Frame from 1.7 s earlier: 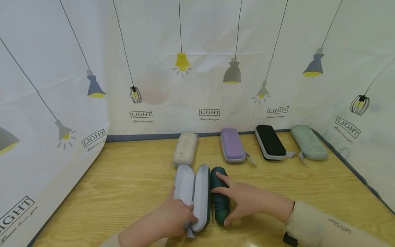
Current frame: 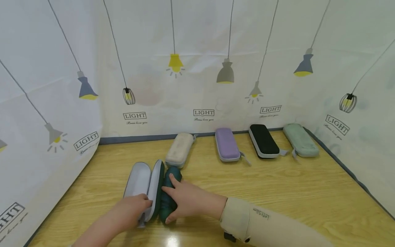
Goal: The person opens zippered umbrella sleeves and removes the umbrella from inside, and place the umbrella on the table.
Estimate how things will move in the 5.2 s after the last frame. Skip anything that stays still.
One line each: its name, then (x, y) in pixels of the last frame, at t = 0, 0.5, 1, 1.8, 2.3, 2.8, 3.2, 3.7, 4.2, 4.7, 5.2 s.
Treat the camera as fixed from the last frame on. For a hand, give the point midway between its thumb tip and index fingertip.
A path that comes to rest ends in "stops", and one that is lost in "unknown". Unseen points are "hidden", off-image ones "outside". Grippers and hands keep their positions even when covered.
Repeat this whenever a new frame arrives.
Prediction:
dark green zippered case with pale lining: (147, 189) (137, 186) (130, 178) (128, 166) (127, 162) (128, 163) (129, 163) (125, 162) stops
dark green folded umbrella: (169, 195) (162, 191) (155, 183) (149, 169) (148, 164) (149, 164) (144, 163) stops
left hand: (149, 210) (141, 204) (134, 195) (130, 181) (130, 176) unknown
right hand: (165, 199) (156, 196) (147, 189) (145, 174) (146, 170) (154, 165) (171, 156) (183, 154) (194, 155) (202, 157) (210, 159)

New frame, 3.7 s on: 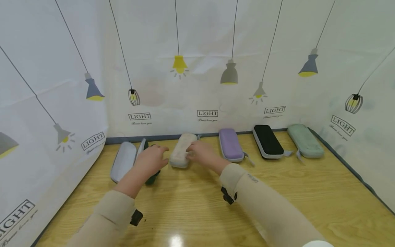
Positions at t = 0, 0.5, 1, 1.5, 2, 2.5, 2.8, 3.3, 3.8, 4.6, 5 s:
beige zippered case: (183, 150) (186, 149) (186, 149) (189, 151) (190, 159) (195, 165) (196, 168) (199, 172) (198, 174) stops
left hand: (171, 154) (186, 152) (186, 154) (185, 154) (184, 161) (186, 166) (187, 168) (189, 173) (190, 176) (192, 175) (196, 174)
right hand: (187, 154) (198, 155) (206, 157) (214, 159) (216, 162) (219, 164) (220, 165) (224, 176) (224, 173) (224, 181) (223, 185)

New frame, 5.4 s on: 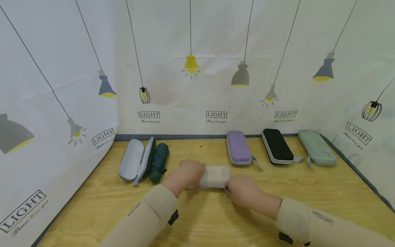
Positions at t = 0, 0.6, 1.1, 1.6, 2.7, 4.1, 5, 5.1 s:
left hand: (200, 178) (202, 177) (204, 176) (205, 174) (204, 199) (198, 178) (208, 174) (209, 174)
right hand: (231, 188) (238, 185) (238, 176) (236, 177) (235, 186) (227, 192) (222, 196) (222, 196)

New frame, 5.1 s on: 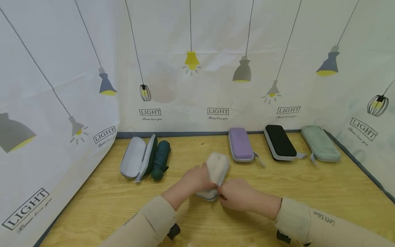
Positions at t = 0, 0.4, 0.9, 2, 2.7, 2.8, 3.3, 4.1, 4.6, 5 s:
beige zippered case: (214, 176) (215, 178) (217, 182) (219, 184) (219, 183) (219, 183) (221, 184) (223, 185) (223, 184) (220, 181)
left hand: (210, 171) (211, 174) (213, 178) (214, 182) (211, 181) (210, 180) (211, 176) (215, 174) (215, 171) (208, 161)
right hand: (224, 193) (226, 192) (235, 189) (247, 187) (243, 197) (242, 198) (238, 203) (246, 197) (244, 196) (238, 201)

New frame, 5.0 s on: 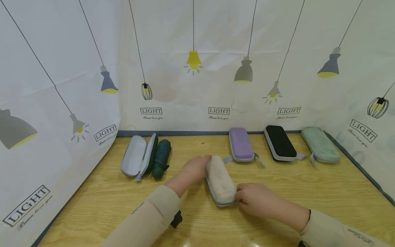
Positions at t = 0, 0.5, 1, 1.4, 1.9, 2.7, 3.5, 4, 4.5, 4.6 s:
beige zippered case: (220, 180) (217, 181) (215, 182) (214, 183) (213, 184) stops
left hand: (208, 161) (218, 163) (218, 165) (217, 165) (217, 167) (217, 169) (213, 167) (201, 171) stops
right hand: (238, 201) (232, 202) (231, 202) (233, 196) (232, 186) (230, 175) (224, 174) (208, 175) (200, 187) (201, 187)

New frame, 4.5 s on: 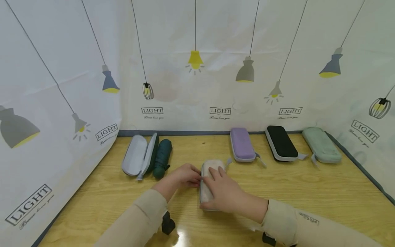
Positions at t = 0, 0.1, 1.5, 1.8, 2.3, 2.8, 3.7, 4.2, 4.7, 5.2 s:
beige zippered case: (212, 186) (213, 186) (218, 184) (219, 184) (219, 183) (219, 183) (218, 184) (217, 185) (212, 184) (200, 183)
cream folded umbrella: hidden hidden (210, 185) (210, 184) (213, 184) (215, 184) (226, 182) (225, 181) (225, 172) (235, 177)
left hand: (203, 173) (203, 174) (199, 178) (199, 174) (202, 171) (203, 170) (200, 171) (199, 183) (194, 180) (183, 175)
right hand: (201, 187) (202, 186) (220, 180) (214, 173) (210, 169) (211, 168) (218, 170) (217, 171) (221, 162) (230, 163)

